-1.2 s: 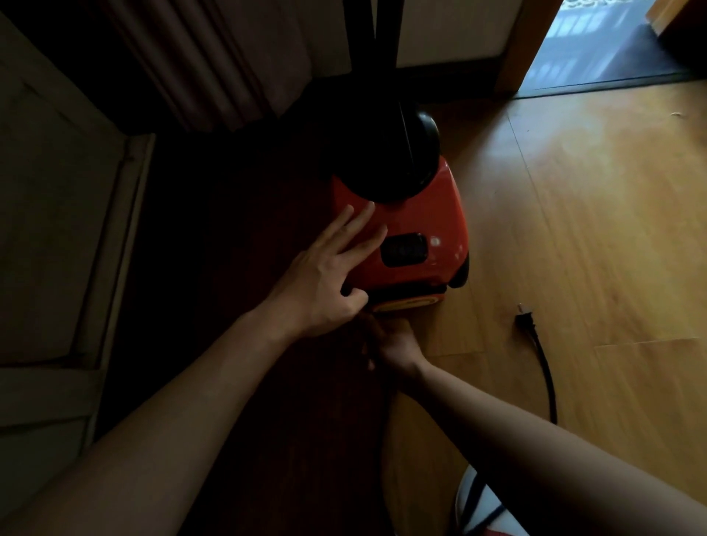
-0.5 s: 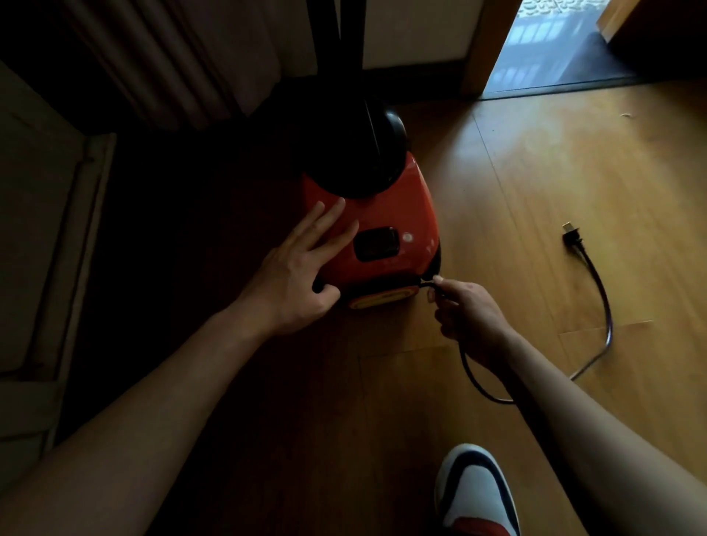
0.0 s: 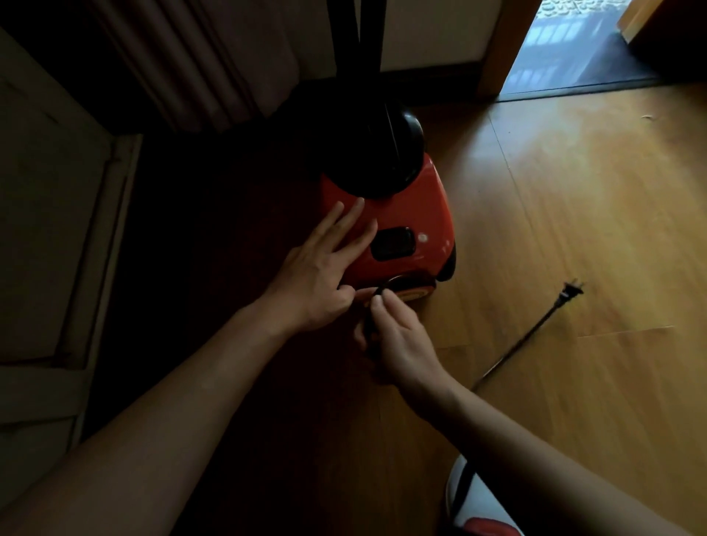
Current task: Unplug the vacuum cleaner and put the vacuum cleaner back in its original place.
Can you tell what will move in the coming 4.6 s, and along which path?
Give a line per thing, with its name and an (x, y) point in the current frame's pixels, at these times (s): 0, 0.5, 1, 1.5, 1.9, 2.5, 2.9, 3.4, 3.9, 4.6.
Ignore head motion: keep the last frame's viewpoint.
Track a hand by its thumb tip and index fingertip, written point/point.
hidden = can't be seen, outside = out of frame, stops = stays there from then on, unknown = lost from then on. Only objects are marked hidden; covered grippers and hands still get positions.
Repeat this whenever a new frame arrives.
black power cord with plug: (492, 370) (491, 372) (413, 308) (507, 367) (464, 343) (384, 283) (390, 284) (430, 311) (440, 294) (430, 317)
left hand: (348, 287)/(371, 217) (332, 286)/(370, 217) (330, 286)/(369, 217) (329, 290)/(370, 219) (327, 288)/(371, 217) (330, 290)/(371, 216) (321, 284)/(371, 212) (316, 279)/(371, 215) (324, 282)/(371, 214) (359, 287)/(369, 221)
right hand: (375, 296)/(355, 304) (337, 306)/(337, 349) (413, 307)/(412, 316) (453, 284)/(448, 294) (441, 250)/(422, 273) (321, 318)/(319, 310) (337, 337)/(332, 345) (432, 310)/(439, 312) (438, 296)/(445, 276) (461, 297)/(465, 285)

